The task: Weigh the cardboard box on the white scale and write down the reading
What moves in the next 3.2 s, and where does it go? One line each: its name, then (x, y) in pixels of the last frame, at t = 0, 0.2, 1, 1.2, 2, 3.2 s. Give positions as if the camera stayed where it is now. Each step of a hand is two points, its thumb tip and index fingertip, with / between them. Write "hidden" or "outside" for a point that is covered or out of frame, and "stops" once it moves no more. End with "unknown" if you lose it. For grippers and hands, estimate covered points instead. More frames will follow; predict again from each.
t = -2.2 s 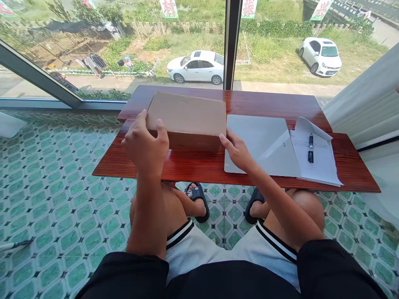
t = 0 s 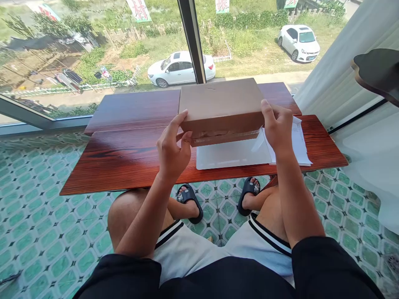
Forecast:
brown cardboard box: (222, 109) (227, 111) (235, 117) (236, 118) (237, 119) (243, 118)
left hand: (192, 132)/(187, 112) (196, 133)/(193, 114) (206, 135)/(204, 118) (207, 136)/(205, 120) (209, 140)/(208, 124) (222, 173)/(241, 150)
right hand: (264, 99)/(264, 123) (267, 101)/(270, 123) (274, 109)/(282, 128) (274, 113)/(283, 129) (276, 118)/(281, 130) (190, 150)/(178, 155)

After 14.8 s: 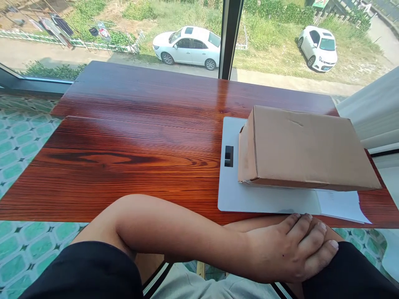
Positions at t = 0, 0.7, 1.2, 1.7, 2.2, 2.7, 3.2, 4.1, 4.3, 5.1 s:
left hand: (309, 260)/(334, 244) (310, 260)/(335, 245) (308, 261)/(335, 245) (307, 258)/(335, 245) (310, 261)/(336, 245) (309, 261)/(336, 245) (309, 261)/(337, 247) (311, 267)/(336, 253) (312, 269)/(337, 254) (321, 280)/(347, 268)

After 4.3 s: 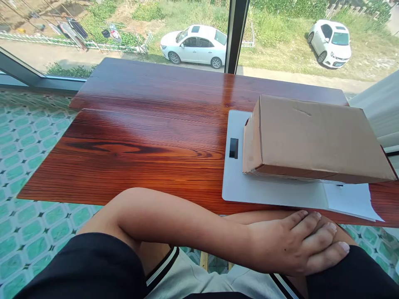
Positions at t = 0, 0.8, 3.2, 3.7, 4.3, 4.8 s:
brown cardboard box: (312, 140) (312, 140) (312, 140) (312, 140) (304, 144) (301, 144)
left hand: (316, 261)/(343, 248) (325, 271)/(354, 262) (305, 234)/(352, 227) (278, 174)/(306, 148) (262, 132)/(241, 110) (270, 137)/(245, 114)
right hand: (303, 232)/(327, 212) (311, 237)/(360, 247) unknown

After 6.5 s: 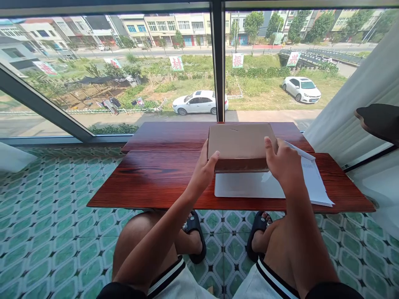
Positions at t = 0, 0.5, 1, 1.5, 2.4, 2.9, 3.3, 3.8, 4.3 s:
brown cardboard box: (241, 146) (213, 139) (192, 142) (185, 145) (183, 150) (182, 154) (180, 156) stops
left hand: (217, 151)/(215, 138) (185, 140)/(182, 127) (162, 138)/(163, 128) (151, 139)/(155, 131) (153, 141)/(159, 137) (149, 142)/(156, 147) (153, 144)/(145, 140) (160, 147)/(146, 138) (189, 152)/(182, 136)
right hand: (265, 139)/(270, 149) (244, 141)/(242, 143) (218, 156)/(227, 140) (210, 162)/(219, 144) (210, 162)/(218, 148) (207, 164)/(213, 147) (206, 167)/(209, 149) (205, 169)/(208, 149) (221, 162)/(216, 163)

